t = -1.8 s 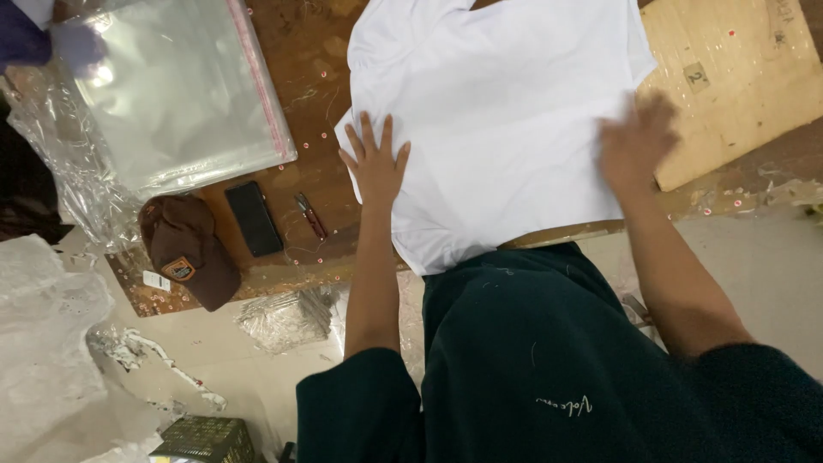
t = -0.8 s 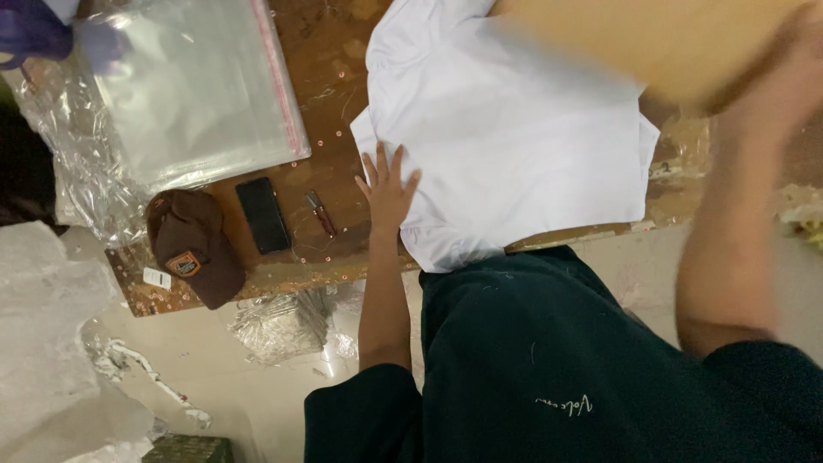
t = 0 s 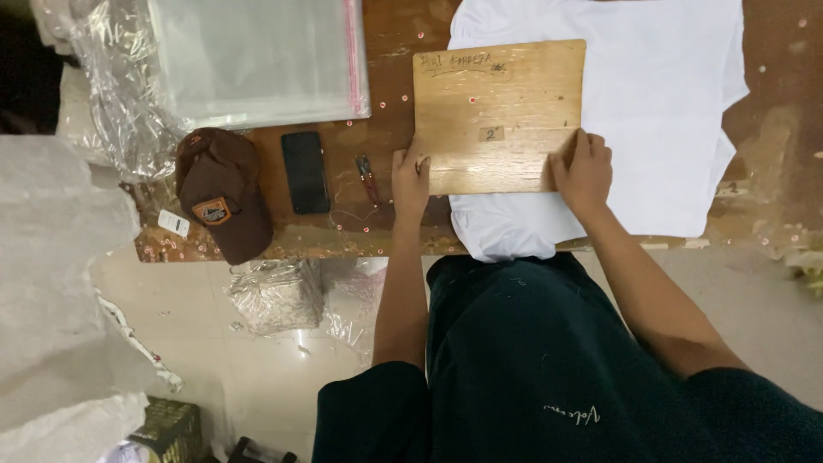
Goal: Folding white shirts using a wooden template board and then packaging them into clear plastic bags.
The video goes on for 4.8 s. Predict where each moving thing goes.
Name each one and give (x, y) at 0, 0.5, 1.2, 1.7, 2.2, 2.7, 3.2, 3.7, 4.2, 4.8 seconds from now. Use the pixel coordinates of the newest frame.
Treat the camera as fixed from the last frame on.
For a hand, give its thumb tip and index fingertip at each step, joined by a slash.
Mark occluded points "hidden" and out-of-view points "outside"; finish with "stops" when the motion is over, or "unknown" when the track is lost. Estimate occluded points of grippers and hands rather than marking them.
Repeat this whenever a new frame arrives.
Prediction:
white collared shirt: (611, 116) (611, 116) (618, 153) (641, 116) (620, 111) (625, 74) (607, 83) (596, 120) (610, 117) (589, 121)
wooden template board: (498, 118) (497, 120) (479, 100) stops
left hand: (425, 158)/(419, 141) (487, 203)/(480, 175) (547, 274)/(521, 260) (549, 175)/(558, 159) (530, 198)/(532, 169) (532, 49)/(524, 28) outside (513, 128)/(516, 124) (541, 67)/(513, 32) (691, 174)/(704, 117)
right hand: (555, 159)/(581, 133) (544, 194)/(563, 159) (693, 225)/(714, 229) (770, 187)/(735, 178) (609, 196)/(623, 164) (766, 41)/(776, 35) outside (712, 93)/(713, 82) (710, 65)/(730, 36) (754, 47)/(769, 18)

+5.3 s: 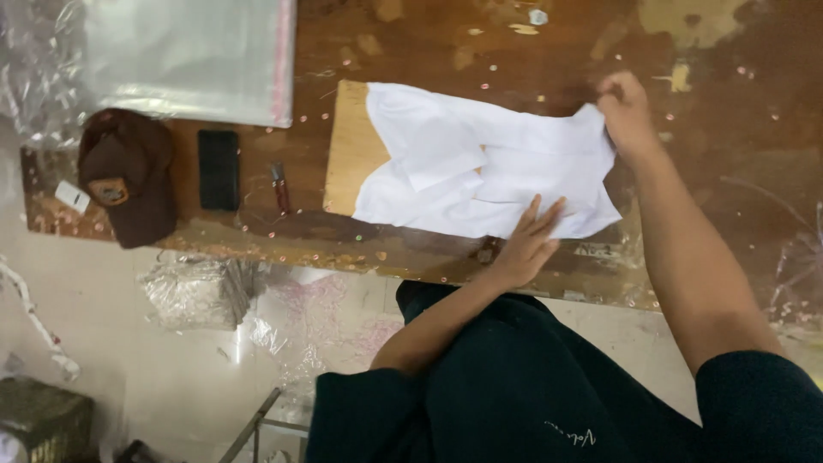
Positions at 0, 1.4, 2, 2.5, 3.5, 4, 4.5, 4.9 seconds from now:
white collared shirt: (489, 165) (433, 137) (461, 160) (460, 165) (478, 148) (475, 151) (461, 170) (475, 201)
wooden template board: (350, 152) (482, 206) (479, 228) (483, 231) (576, 278) (669, 165) (670, 147) (670, 147)
left hand: (557, 241)/(563, 207) (356, 214)/(359, 208) (400, 206)/(395, 203) (401, 214)/(396, 207) (446, 152)/(443, 122) (476, 216)/(473, 180) (434, 215)/(428, 193) (437, 226)/(411, 200)
right hand: (609, 101)/(603, 94) (520, 131)/(520, 118) (522, 189)/(536, 184) (535, 191)/(546, 186) (626, 327)/(614, 335) (621, 248)/(622, 247) (514, 175)/(528, 169) (523, 213)/(534, 216)

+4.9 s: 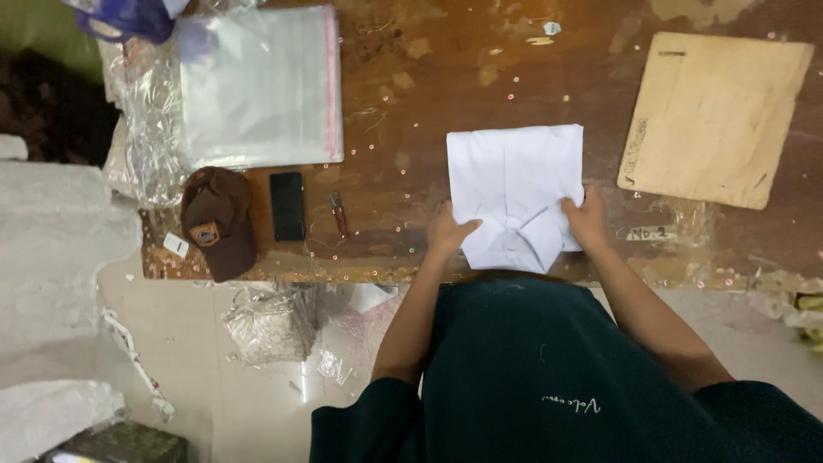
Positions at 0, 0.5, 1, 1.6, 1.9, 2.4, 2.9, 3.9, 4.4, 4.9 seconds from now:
white collared shirt: (516, 193) (503, 169) (503, 185) (501, 179) (535, 186) (590, 209) (536, 237) (507, 131) (498, 151) (502, 146)
clear plastic bag: hidden hidden (241, 76) (264, 79) (402, 165) (430, 174) (467, 149) (513, 150) (504, 151) (502, 152)
left hand: (482, 220)/(456, 202) (518, 219)/(507, 195) (333, 127)/(328, 122) (347, 132)/(349, 137) (466, 217)/(462, 215) (513, 220)/(502, 188) (487, 177)/(513, 173) (582, 273)/(609, 254) (505, 215)/(497, 189) (497, 186)/(477, 165)
right hand: (564, 198)/(576, 199) (493, 182)/(505, 185) (494, 185)/(518, 190) (493, 183)/(516, 189) (532, 189)/(548, 197) (590, 217)/(604, 215) (548, 250)/(544, 238) (505, 173)/(524, 162) (501, 216)/(509, 181) (521, 204)/(541, 181)

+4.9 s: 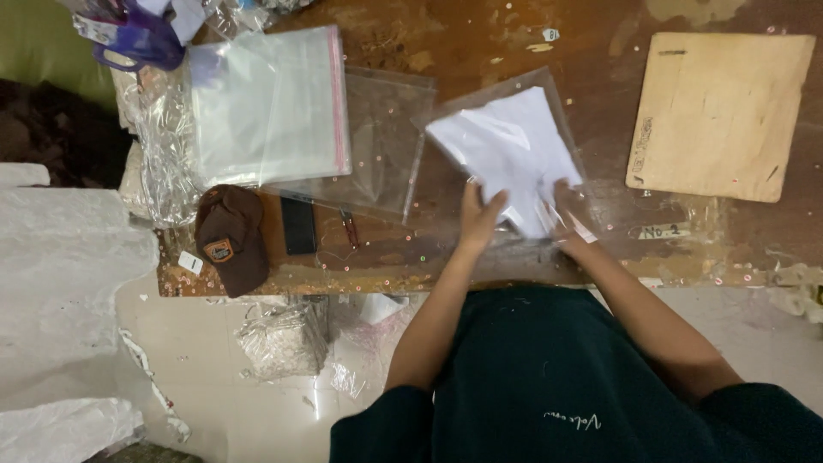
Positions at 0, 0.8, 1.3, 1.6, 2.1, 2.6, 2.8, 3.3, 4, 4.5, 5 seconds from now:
white collared shirt: (512, 154) (512, 116) (515, 118) (516, 120) (511, 123) (503, 125) (501, 128) (513, 172) (517, 142) (516, 155) (522, 166)
clear plastic bag: (512, 161) (515, 120) (520, 127) (519, 129) (516, 130) (506, 136) (504, 140) (515, 186) (518, 158) (518, 159) (522, 169)
left hand: (510, 194)/(487, 175) (479, 219)/(458, 182) (489, 228)/(485, 224) (485, 237)/(486, 224) (474, 213)/(479, 216) (454, 217)/(453, 221) (453, 213)/(451, 215) (456, 248)/(457, 246) (446, 238)/(452, 221) (453, 242)/(454, 233) (456, 233)/(451, 233)
right hand: (533, 211)/(551, 188) (565, 192)/(579, 165) (540, 229)/(545, 216) (491, 243)/(492, 239) (508, 242)/(515, 240) unknown

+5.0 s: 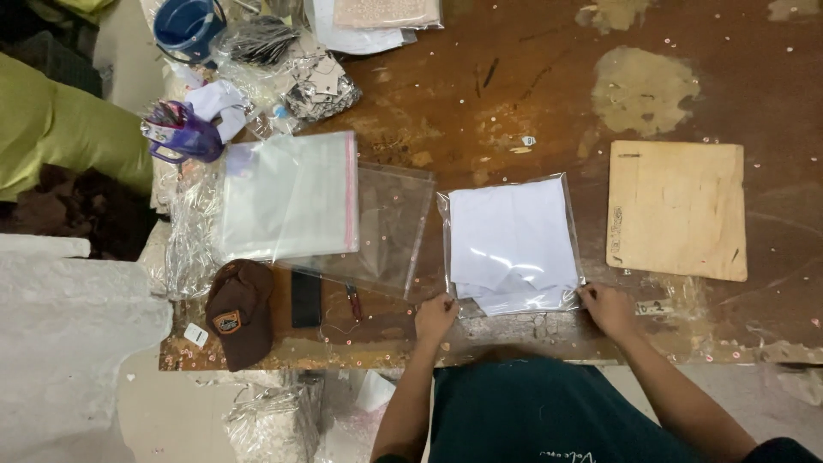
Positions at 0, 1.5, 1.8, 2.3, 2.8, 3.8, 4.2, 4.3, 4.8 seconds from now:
white collared shirt: (512, 244) (508, 287) (649, 12) hidden hidden hidden hidden hidden hidden
clear plastic bag: (512, 247) (512, 290) (647, 19) hidden hidden hidden hidden hidden hidden
left hand: (455, 304)/(450, 304) (542, 349)/(551, 340) (517, 327)/(528, 319) (534, 328)/(540, 303) (555, 344)/(555, 312) outside outside outside outside
right hand: (581, 292)/(582, 292) (510, 243)/(523, 243) (715, 68)/(715, 66) (560, 293)/(559, 282) (559, 339)/(553, 312) outside outside outside outside

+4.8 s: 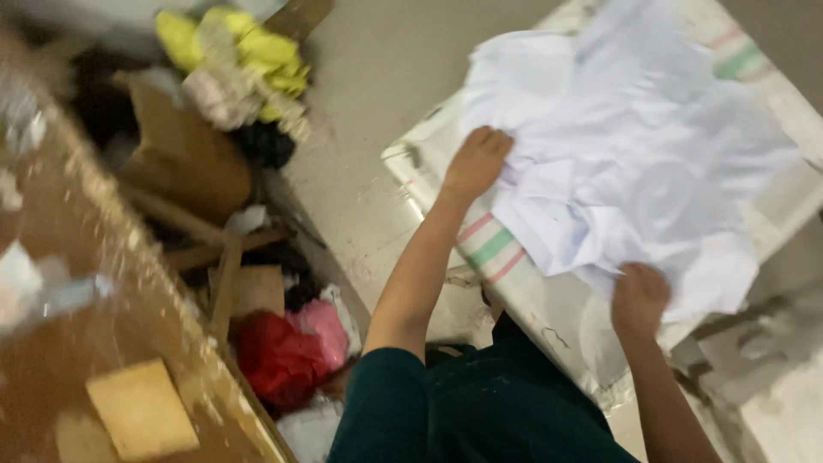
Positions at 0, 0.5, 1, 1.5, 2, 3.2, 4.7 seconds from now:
wooden template board: (141, 412) (141, 412) (141, 412) (141, 412) (141, 412) (141, 412) outside
white collared shirt: (624, 161) (472, 196) (334, 373) (301, 416) outside outside outside
left hand: (496, 151)/(504, 146) (359, 284)/(348, 270) outside outside outside outside outside
right hand: (621, 274)/(625, 269) (567, 278)/(555, 271) (363, 371)/(367, 361) (260, 376)/(267, 368) outside outside outside

